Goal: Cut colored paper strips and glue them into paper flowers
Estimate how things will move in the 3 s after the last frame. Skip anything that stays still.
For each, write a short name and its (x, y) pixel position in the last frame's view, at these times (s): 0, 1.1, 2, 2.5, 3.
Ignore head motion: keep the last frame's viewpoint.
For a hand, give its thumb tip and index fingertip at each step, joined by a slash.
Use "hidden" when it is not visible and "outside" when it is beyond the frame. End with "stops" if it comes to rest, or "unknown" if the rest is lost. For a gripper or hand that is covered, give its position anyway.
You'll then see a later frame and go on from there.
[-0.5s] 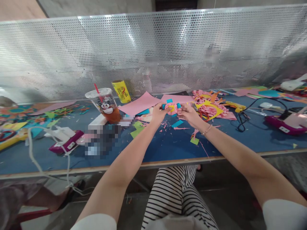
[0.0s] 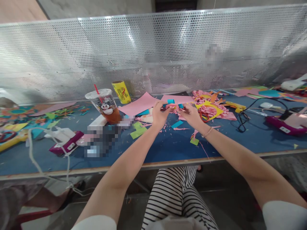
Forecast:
left hand: (171, 108)/(169, 105) (173, 110)/(172, 108) (170, 109)/(167, 107) (173, 110)/(170, 111) (169, 111)/(166, 111)
right hand: (178, 111)/(178, 110) (183, 117)/(174, 113) (184, 108)/(185, 100) (181, 108)/(179, 107) (182, 109)/(182, 108)

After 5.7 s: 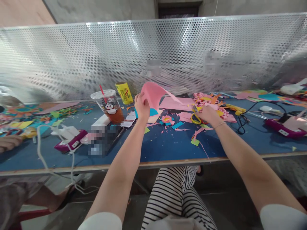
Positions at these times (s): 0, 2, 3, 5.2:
large pink paper sheet: (158, 95) (169, 110) (157, 91) (155, 73)
yellow and red handled scissors: (196, 115) (199, 103) (202, 104) (196, 107)
left hand: (146, 101)/(145, 93) (154, 105)/(153, 106) (144, 100)/(143, 98) (146, 100)/(144, 102)
right hand: (196, 113)/(200, 110) (200, 105)/(200, 98) (198, 103)/(203, 98) (191, 109)/(195, 109)

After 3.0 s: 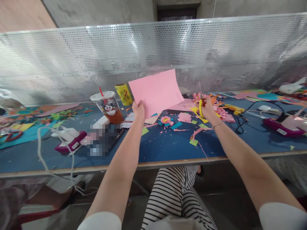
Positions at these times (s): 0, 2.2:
large pink paper sheet: (156, 93) (154, 75)
yellow and red handled scissors: (201, 104) (195, 108)
right hand: (197, 104)/(202, 99) (190, 109)/(193, 109)

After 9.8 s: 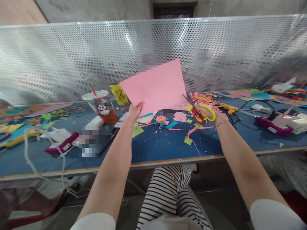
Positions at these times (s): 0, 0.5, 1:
large pink paper sheet: (154, 88) (156, 88) (163, 93)
left hand: (144, 103)/(143, 101) (144, 103)/(142, 101) (150, 106)/(148, 103)

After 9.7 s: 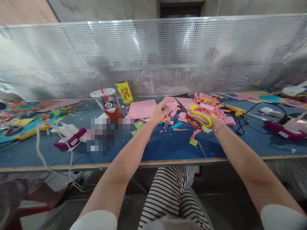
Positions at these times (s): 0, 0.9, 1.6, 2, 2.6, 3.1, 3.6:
pink paper strip: (169, 104) (178, 99) (178, 100) (180, 99) (177, 100) (178, 99) (181, 100)
left hand: (171, 108)/(171, 101) (170, 108)/(168, 106) stops

